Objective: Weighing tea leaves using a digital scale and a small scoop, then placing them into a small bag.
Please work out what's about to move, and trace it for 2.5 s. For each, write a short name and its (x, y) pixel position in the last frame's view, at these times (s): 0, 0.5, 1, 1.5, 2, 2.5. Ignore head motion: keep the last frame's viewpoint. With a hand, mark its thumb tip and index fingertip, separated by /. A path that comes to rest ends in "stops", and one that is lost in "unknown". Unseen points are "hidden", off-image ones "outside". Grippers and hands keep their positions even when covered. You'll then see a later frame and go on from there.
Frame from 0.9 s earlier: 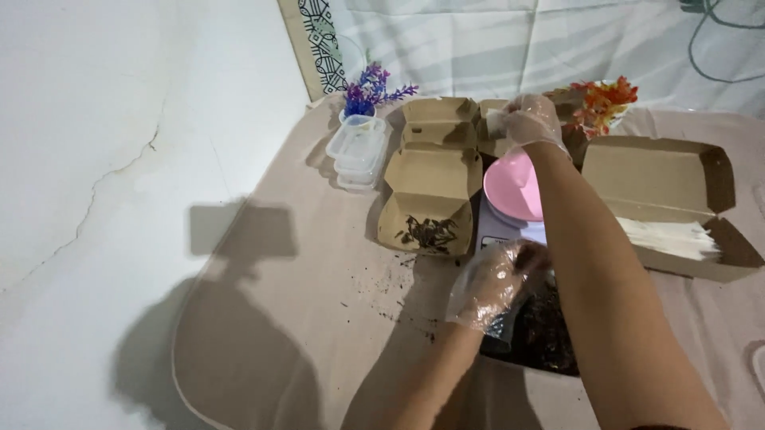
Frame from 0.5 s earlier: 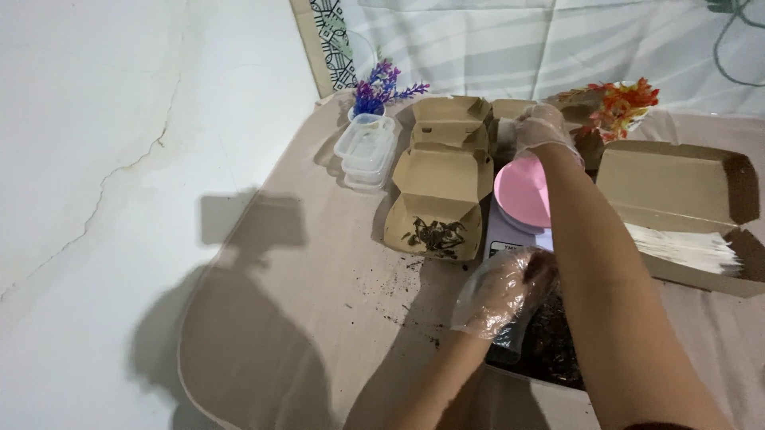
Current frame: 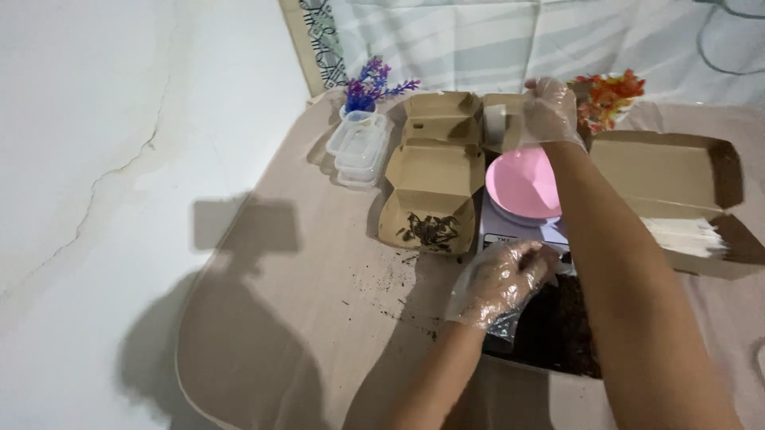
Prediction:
left hand: (550, 259)/(543, 256) (531, 240)/(527, 238) (516, 233)/(512, 230) (505, 231)/(502, 226) (505, 228)/(501, 224) (508, 234)/(501, 229)
right hand: (533, 98)/(528, 89) (551, 177)/(546, 183) (539, 279)/(550, 266) (517, 275)/(511, 269) (523, 281)/(516, 273) (531, 295)/(529, 279)

